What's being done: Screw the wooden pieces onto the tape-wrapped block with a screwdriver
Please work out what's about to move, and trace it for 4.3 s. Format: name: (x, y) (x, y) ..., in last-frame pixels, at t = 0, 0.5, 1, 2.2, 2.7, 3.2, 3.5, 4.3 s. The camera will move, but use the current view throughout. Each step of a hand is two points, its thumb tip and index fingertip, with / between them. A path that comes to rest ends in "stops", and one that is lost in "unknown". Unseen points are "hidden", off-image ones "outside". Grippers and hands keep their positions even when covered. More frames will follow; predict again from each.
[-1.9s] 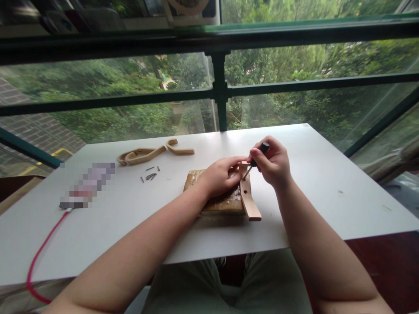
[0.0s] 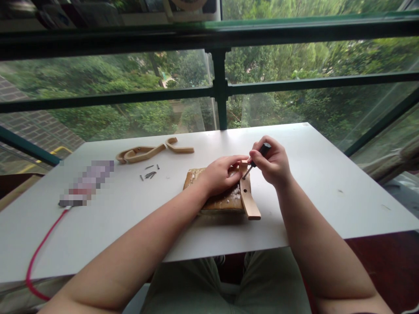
right hand: (251, 153)/(258, 156) (249, 152)/(255, 148) (255, 148)/(256, 155) (256, 162)/(252, 151) (255, 157)/(260, 150) (262, 153)/(258, 141) (259, 155)/(263, 145) (256, 154)/(256, 147)

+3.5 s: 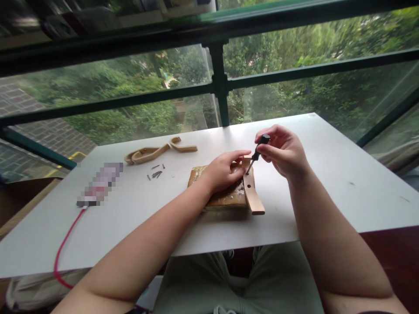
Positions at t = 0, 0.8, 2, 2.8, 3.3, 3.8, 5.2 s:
right hand: (260, 149)/(264, 139) (258, 148)/(257, 140) (262, 144)/(254, 134) (256, 143)/(253, 137) (263, 144)/(252, 128) (255, 146)/(259, 141) (257, 149)/(251, 132)

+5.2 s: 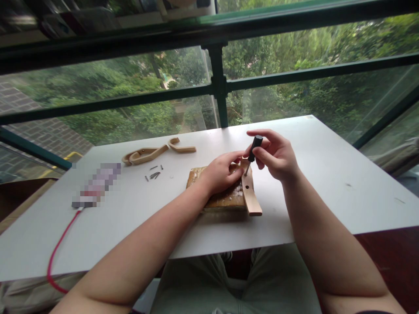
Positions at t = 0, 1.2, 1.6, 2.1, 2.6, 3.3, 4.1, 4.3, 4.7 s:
left hand: (243, 168)/(250, 153) (243, 169)/(249, 156) (242, 169)/(249, 157) (242, 169)/(249, 157) (243, 168)/(250, 155) (243, 169)/(249, 158) (235, 166)/(237, 161) (243, 182)/(244, 169) (242, 184)/(246, 168)
right hand: (256, 150)/(250, 134) (255, 149)/(250, 136) (248, 156)/(254, 142) (247, 152)/(249, 138) (257, 150)/(248, 132) (249, 157)/(257, 147) (251, 144)/(254, 144) stops

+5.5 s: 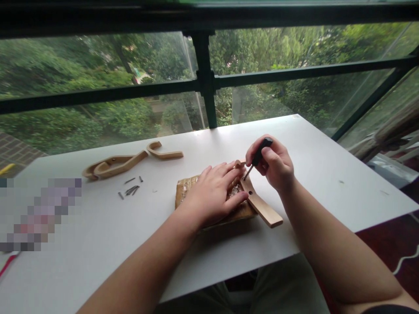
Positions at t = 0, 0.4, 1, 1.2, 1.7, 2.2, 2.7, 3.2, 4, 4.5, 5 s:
black-handled screwdriver: (256, 160) (256, 161) (258, 161) (258, 160) (258, 160) (258, 162) (261, 161) (263, 163) (263, 172) (252, 171) (253, 173)
curved wooden piece with holes: (253, 195) (253, 196) (250, 196) (251, 197) (250, 196) (251, 196) (248, 192) (249, 191) (250, 202) (248, 205) (248, 205)
left hand: (247, 194)/(247, 171) (240, 189)/(241, 176) (244, 192)/(244, 179) (244, 193)/(245, 179) (245, 192)/(244, 178) (245, 192)/(243, 179) (245, 191)/(245, 177) (245, 192)/(244, 176) (243, 203)/(244, 186) (240, 202)/(243, 187) (239, 203)/(243, 185)
right hand: (264, 147)/(257, 153) (259, 149)/(260, 155) (257, 147)/(259, 152) (252, 147)/(258, 134) (275, 142)/(265, 149) (258, 150)/(262, 157) (265, 145)/(262, 140) (270, 157)/(263, 149) (277, 173)/(264, 167) (266, 169)/(261, 170) (247, 168)/(272, 167)

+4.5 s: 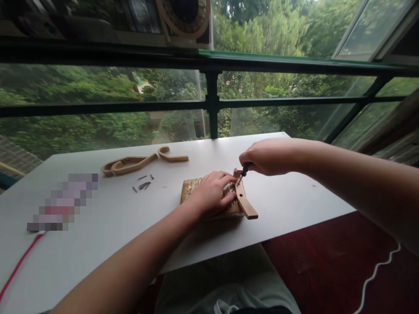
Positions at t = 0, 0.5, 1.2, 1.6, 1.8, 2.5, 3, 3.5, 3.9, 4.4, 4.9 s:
right hand: (255, 169)/(251, 170) (242, 168)/(259, 168) (254, 177)/(254, 170) (250, 174)/(260, 171) (251, 176)/(250, 169) (246, 174)/(255, 171) (255, 176)/(248, 171) (244, 172)/(253, 168) (252, 178)/(251, 171) (249, 175)/(258, 174) (254, 181)/(251, 177)

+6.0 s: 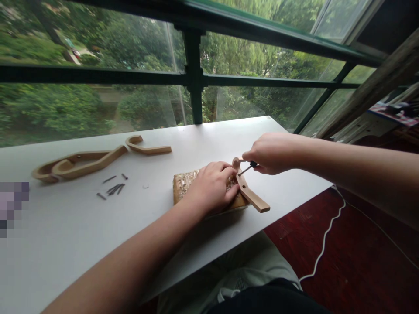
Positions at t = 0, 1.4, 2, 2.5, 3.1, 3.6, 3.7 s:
right hand: (257, 167)/(252, 162) (255, 161)/(249, 160) (244, 161)/(257, 155) (263, 157)/(260, 154) (255, 158)/(273, 163) (260, 157)/(260, 155) (260, 160)/(263, 158)

